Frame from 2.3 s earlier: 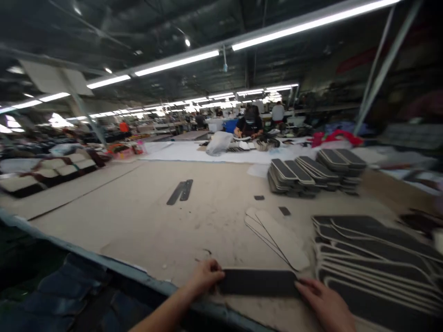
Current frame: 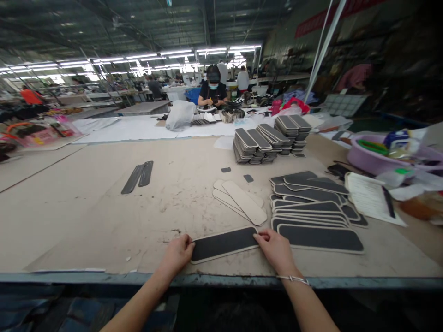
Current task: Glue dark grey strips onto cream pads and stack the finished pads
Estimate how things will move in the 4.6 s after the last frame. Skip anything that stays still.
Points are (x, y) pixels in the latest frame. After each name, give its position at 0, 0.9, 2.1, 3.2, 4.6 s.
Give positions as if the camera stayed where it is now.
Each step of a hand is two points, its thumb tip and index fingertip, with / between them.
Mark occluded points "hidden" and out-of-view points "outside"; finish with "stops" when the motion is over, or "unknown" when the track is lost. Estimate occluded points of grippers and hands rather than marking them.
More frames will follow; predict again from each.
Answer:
left hand: (191, 244)/(191, 248) (191, 244)/(188, 242) (191, 262)/(197, 253) (248, 271)/(241, 237) (204, 251)/(208, 239)
right hand: (257, 235)/(259, 237) (257, 236)/(259, 237) (253, 236)/(256, 227) (246, 256)/(247, 232) unknown

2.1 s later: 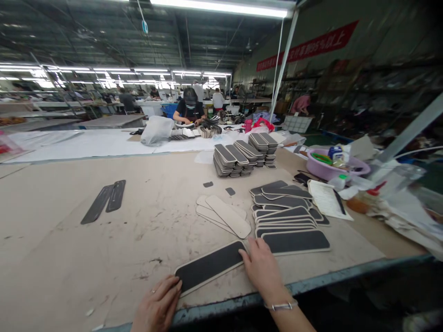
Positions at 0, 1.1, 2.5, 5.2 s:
dark grey strip: (210, 267) (212, 266) hidden (301, 243)
cream pad: (211, 268) (211, 268) hidden (301, 245)
left hand: (175, 296)/(183, 283) (239, 291)/(228, 254) (190, 279)/(194, 263) (129, 206)/(126, 207)
right hand: (240, 251)/(242, 241) (235, 274)/(234, 247) unknown

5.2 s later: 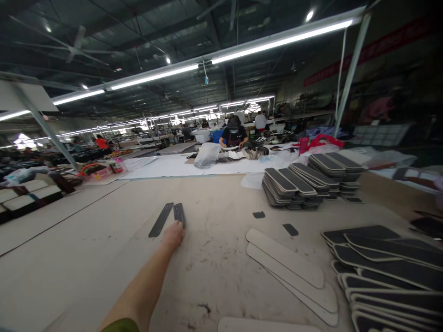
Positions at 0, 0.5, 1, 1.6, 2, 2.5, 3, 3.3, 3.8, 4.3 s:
dark grey strip: (179, 215) outside outside outside outside outside outside outside outside outside
cream pad: (267, 326) (267, 326) (267, 326) (267, 326) (267, 326) (267, 326) (267, 326) (267, 326) (267, 326) outside
left hand: (184, 229)/(182, 230) (215, 329)/outside outside (220, 324)/outside (221, 329)/outside (224, 325)/outside (224, 324)/outside (224, 323)/outside (224, 323)/(219, 323) (223, 324)/(220, 331)

